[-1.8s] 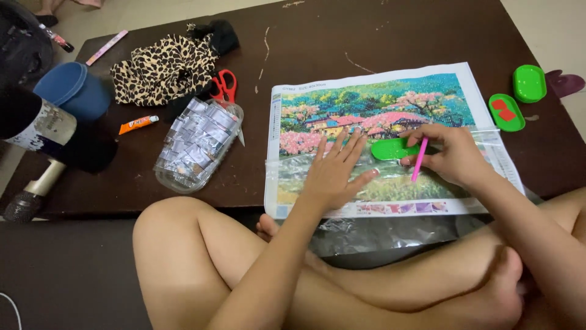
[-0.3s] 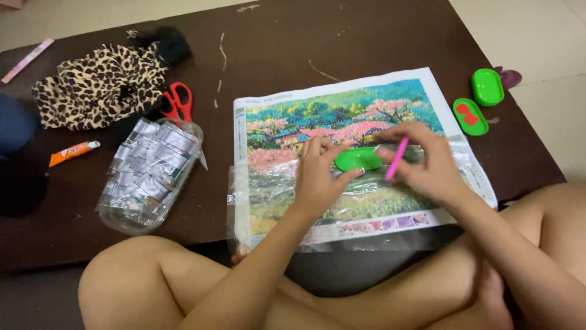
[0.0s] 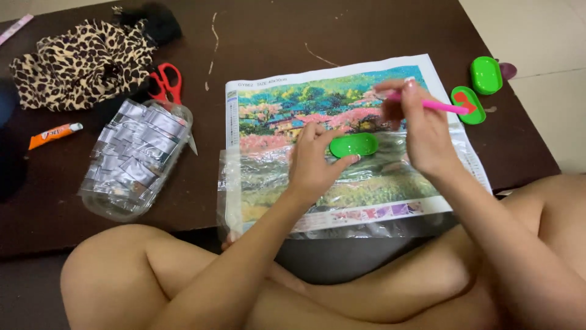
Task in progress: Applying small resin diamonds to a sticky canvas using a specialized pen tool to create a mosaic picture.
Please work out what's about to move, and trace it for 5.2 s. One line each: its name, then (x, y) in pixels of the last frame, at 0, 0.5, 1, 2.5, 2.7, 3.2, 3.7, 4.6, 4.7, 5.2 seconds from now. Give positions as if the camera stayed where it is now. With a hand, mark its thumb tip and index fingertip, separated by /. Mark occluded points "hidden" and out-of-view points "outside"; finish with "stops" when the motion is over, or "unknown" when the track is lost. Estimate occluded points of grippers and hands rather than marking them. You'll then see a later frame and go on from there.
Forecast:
pink diamond painting pen: (428, 105) (399, 119) (386, 120) (379, 105) (373, 107) (373, 125) (364, 129) (399, 131) (402, 127) (397, 128)
right hand: (412, 81)/(375, 91) (379, 119)/(381, 126) (368, 118)/(371, 129) (360, 104)/(366, 111) (353, 107)/(361, 113) (361, 119)/(357, 122) (351, 121)/(354, 129) (380, 126)/(381, 132) (384, 126)/(385, 132) (378, 126)/(381, 133)

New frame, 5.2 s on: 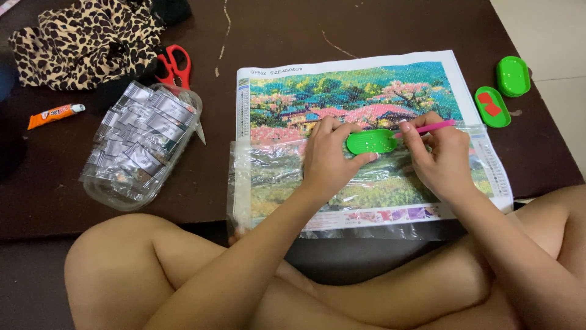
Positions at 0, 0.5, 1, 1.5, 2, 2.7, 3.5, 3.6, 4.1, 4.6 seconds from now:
pink diamond painting pen: (425, 128) (433, 126) (442, 88) (434, 85) (430, 87) (438, 82) (436, 82) (452, 82) (425, 124) (424, 122)
right hand: (405, 125)/(406, 133) (414, 121)/(412, 129) (422, 83)/(422, 92) (416, 79)/(417, 92) (412, 82)/(415, 93) (418, 78)/(418, 90) (417, 79)/(418, 90) (433, 74)/(431, 84) (405, 124)/(405, 131) (404, 120)/(403, 130)

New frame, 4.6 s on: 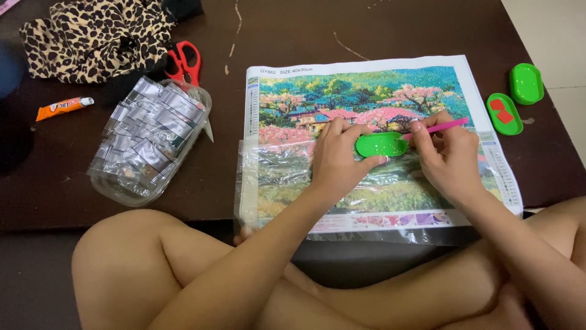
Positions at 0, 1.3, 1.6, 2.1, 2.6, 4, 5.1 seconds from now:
pink diamond painting pen: (436, 127) (437, 121) (436, 120) (444, 118) (458, 83) (430, 106) (430, 133)
right hand: (416, 124)/(414, 135) (417, 118)/(417, 128) (415, 118)/(416, 126) (423, 114)/(423, 124) (440, 77)/(440, 89) (418, 101)/(407, 92) (409, 129)/(408, 140)

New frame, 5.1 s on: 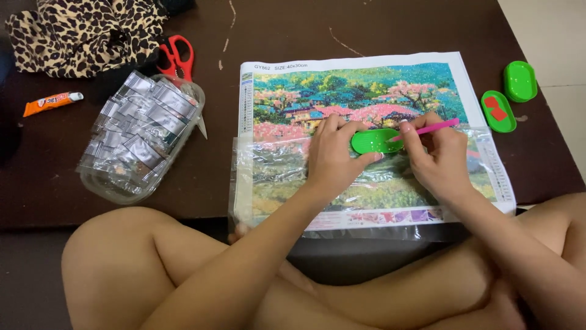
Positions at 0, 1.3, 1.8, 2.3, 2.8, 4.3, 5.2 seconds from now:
pink diamond painting pen: (425, 129) (440, 112) (433, 87) (427, 89) (434, 85) (409, 114) (406, 116)
right hand: (404, 125)/(403, 137) (416, 109)/(418, 116) (416, 81)/(417, 93) (409, 83)/(414, 96) (415, 82)/(417, 84) (398, 105)/(404, 112) (399, 112)/(400, 100)

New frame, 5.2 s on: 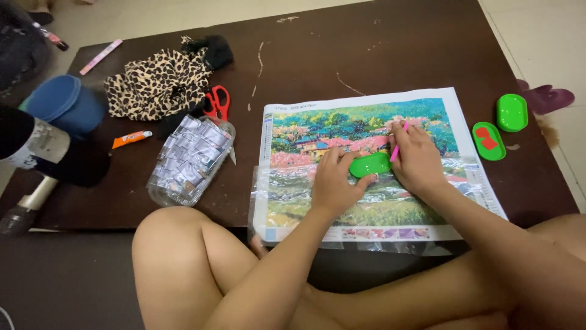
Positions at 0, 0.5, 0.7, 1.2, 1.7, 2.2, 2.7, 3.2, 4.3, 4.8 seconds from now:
pink diamond painting pen: (399, 143) (400, 143) (415, 151) (432, 187) (435, 186) (422, 175) (440, 181) (430, 198) (439, 87) (406, 110)
left hand: (376, 178)/(360, 158) (374, 173)/(358, 153) (377, 174)/(360, 154) (376, 174)/(359, 154) (376, 172)/(351, 157) (380, 169)/(355, 154) (374, 179)/(351, 166) (373, 182)/(348, 159) stops
right hand: (392, 140)/(393, 129) (393, 141)/(394, 133) (405, 152)/(405, 141) (414, 181)/(408, 174) (420, 163)/(428, 181) (405, 172)/(418, 184) (418, 175)/(426, 166) (407, 196)/(425, 174) (438, 48)/(423, 92) (395, 91)/(393, 118)

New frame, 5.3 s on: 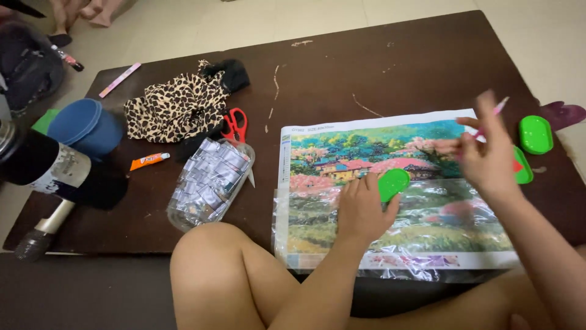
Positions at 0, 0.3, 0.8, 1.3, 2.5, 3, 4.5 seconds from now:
pink diamond painting pen: (485, 124) (497, 122) (466, 129) (442, 135) (424, 132) stops
right hand: (469, 139)/(483, 94) (490, 133)/(484, 136) (460, 129)/(464, 130) (437, 138)/(442, 140) (418, 133)/(421, 134) (422, 137)/(422, 136) (419, 132)/(420, 132)

